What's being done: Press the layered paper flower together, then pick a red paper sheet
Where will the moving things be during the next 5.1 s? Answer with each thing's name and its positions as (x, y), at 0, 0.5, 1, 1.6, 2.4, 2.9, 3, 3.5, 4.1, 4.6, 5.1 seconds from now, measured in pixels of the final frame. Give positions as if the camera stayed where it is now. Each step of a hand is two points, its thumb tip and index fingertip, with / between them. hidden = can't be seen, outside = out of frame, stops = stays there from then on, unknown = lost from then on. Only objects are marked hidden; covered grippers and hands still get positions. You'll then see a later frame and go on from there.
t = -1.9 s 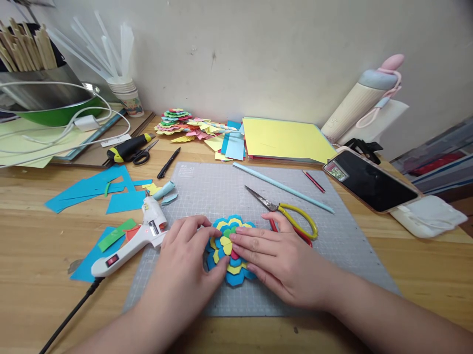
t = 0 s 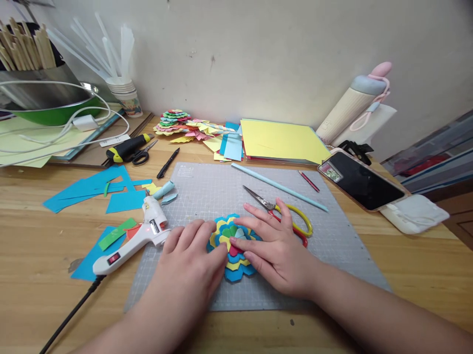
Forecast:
layered paper flower: (231, 244) (232, 243) (234, 244) (236, 250) (257, 310) (247, 268) (248, 268) (239, 243) (247, 253) (251, 226) (241, 230)
left hand: (219, 252)/(224, 253) (217, 248)/(218, 238) (226, 251)/(236, 243) (229, 248)/(218, 221) (231, 289)/(249, 276) (267, 279)/(258, 265) (268, 274)/(258, 264) (252, 237)/(252, 238) (264, 255)/(252, 253) (234, 219)/(222, 199) (234, 241)/(225, 205)
right hand: (247, 251)/(229, 244) (246, 245)/(229, 245) (259, 233)/(249, 205) (251, 264)/(243, 213) (283, 290)/(265, 282) (265, 284)/(248, 260) (266, 286)/(250, 261) (281, 229)/(260, 247) (270, 274)/(252, 242) (263, 238)/(250, 221) (257, 227)/(246, 231)

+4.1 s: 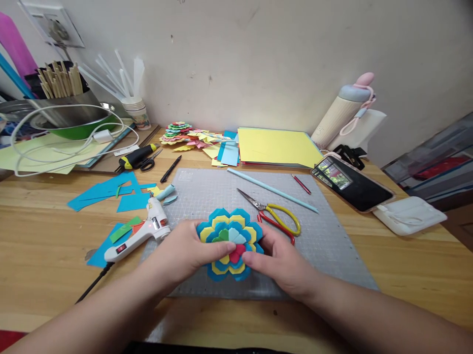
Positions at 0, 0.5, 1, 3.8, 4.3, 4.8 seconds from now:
layered paper flower: (230, 244) (236, 223) (229, 227) (214, 227) stops
white hot glue gun: (144, 232) (144, 232) (144, 232) hidden hidden (24, 219)
left hand: (242, 245)/(236, 245) (219, 215)/(213, 200) (222, 236)/(215, 204) unknown
right hand: (244, 258)/(235, 235) (243, 231)/(237, 219) (241, 223)/(235, 228) (248, 219)/(243, 221) (248, 217)/(241, 221) (276, 224)/(274, 224)

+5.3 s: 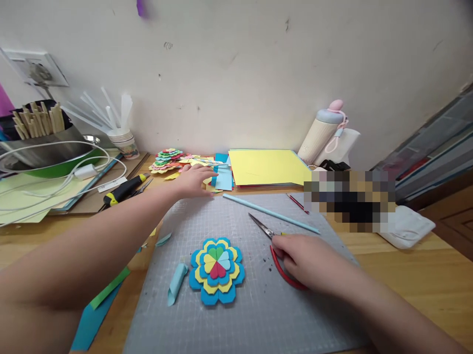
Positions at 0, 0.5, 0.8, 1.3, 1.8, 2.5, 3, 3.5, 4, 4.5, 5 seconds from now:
red and yellow handled scissors: (273, 236) (277, 237) (282, 243) stops
bunch of small colored paper pieces: (222, 178) (224, 173) (223, 172) (221, 169) (221, 168) (223, 168) (222, 167) (218, 169) stops
left hand: (213, 194)/(217, 177) (221, 185)/(219, 179) (218, 176)/(219, 169) (221, 177)/(220, 171) (218, 174)/(218, 169) (221, 175)/(219, 170) (220, 173)/(220, 168) (217, 178)/(217, 174) (215, 175)/(215, 170) unknown
right hand: (290, 255)/(286, 262) (279, 256)/(284, 257) (243, 197)/(234, 197) (235, 184)/(226, 179) (237, 187)/(227, 184) (225, 182)/(228, 187) (218, 186)/(224, 183) (221, 171)/(223, 174) (218, 184)/(217, 185) (218, 189)/(219, 186) (220, 171)/(221, 169)

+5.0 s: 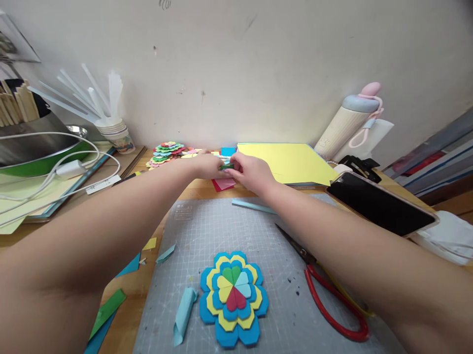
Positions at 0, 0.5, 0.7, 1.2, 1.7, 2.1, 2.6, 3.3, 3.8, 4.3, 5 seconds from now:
curled light blue paper scrap: (185, 315) (185, 315) (185, 315) (185, 315) (185, 315) (175, 279) (152, 254) (143, 255) (141, 261) hidden hidden
bunch of small colored paper pieces: (225, 164) (227, 165) (227, 165) (232, 166) (233, 175) stops
large red paper sheet: hidden hidden hidden hidden hidden hidden hidden hidden (257, 179) (271, 177) (271, 175)
left hand: (223, 179)/(219, 173) (221, 175)/(220, 169) (221, 176)/(220, 170) (226, 180)/(224, 174) (217, 214)/(209, 205) (184, 284)/(181, 265) (161, 254)/(162, 243) (155, 254)/(155, 235) (224, 249)/(231, 227) (258, 184)/(257, 175) (255, 180)/(253, 172)
right hand: (230, 168)/(230, 166) (231, 189)/(228, 190) (222, 194)/(217, 193) (226, 193)/(222, 196) (304, 275)/(284, 263) (320, 260)/(302, 253) (346, 295)/(331, 291) (261, 181)/(259, 170) (263, 175)/(261, 167) (265, 166)/(263, 161) (265, 167)/(264, 163)

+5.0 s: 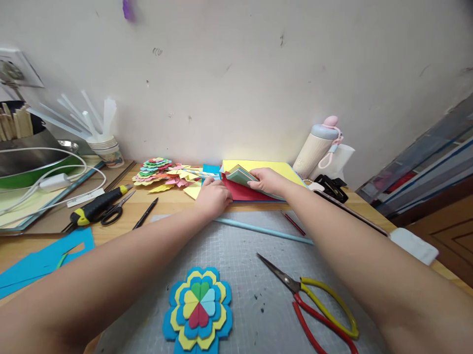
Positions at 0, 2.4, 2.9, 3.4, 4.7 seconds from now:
layered paper flower: (199, 309) (199, 309) (199, 309) hidden (165, 250)
large red paper sheet: (250, 193) hidden hidden outside (313, 279)
right hand: (245, 185)/(245, 181) (234, 183)/(226, 182) outside/(170, 256) outside/(230, 325) (354, 255)/(343, 240)

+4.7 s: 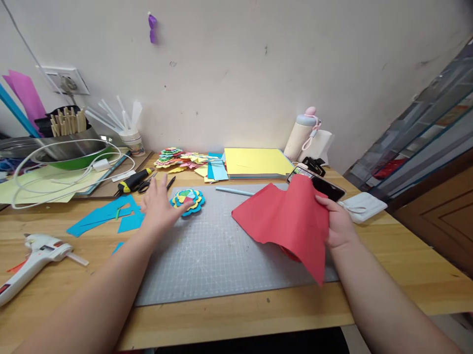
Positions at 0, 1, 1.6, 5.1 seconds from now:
large red paper sheet: (288, 221) (211, 268) (222, 257) hidden
left hand: (191, 201)/(167, 176) (183, 315)/(191, 290) (191, 298)/(203, 296) (124, 181)/(124, 176)
right hand: (312, 198)/(306, 191) (267, 304)/(253, 306) (283, 289)/(267, 282) (254, 179)/(250, 179)

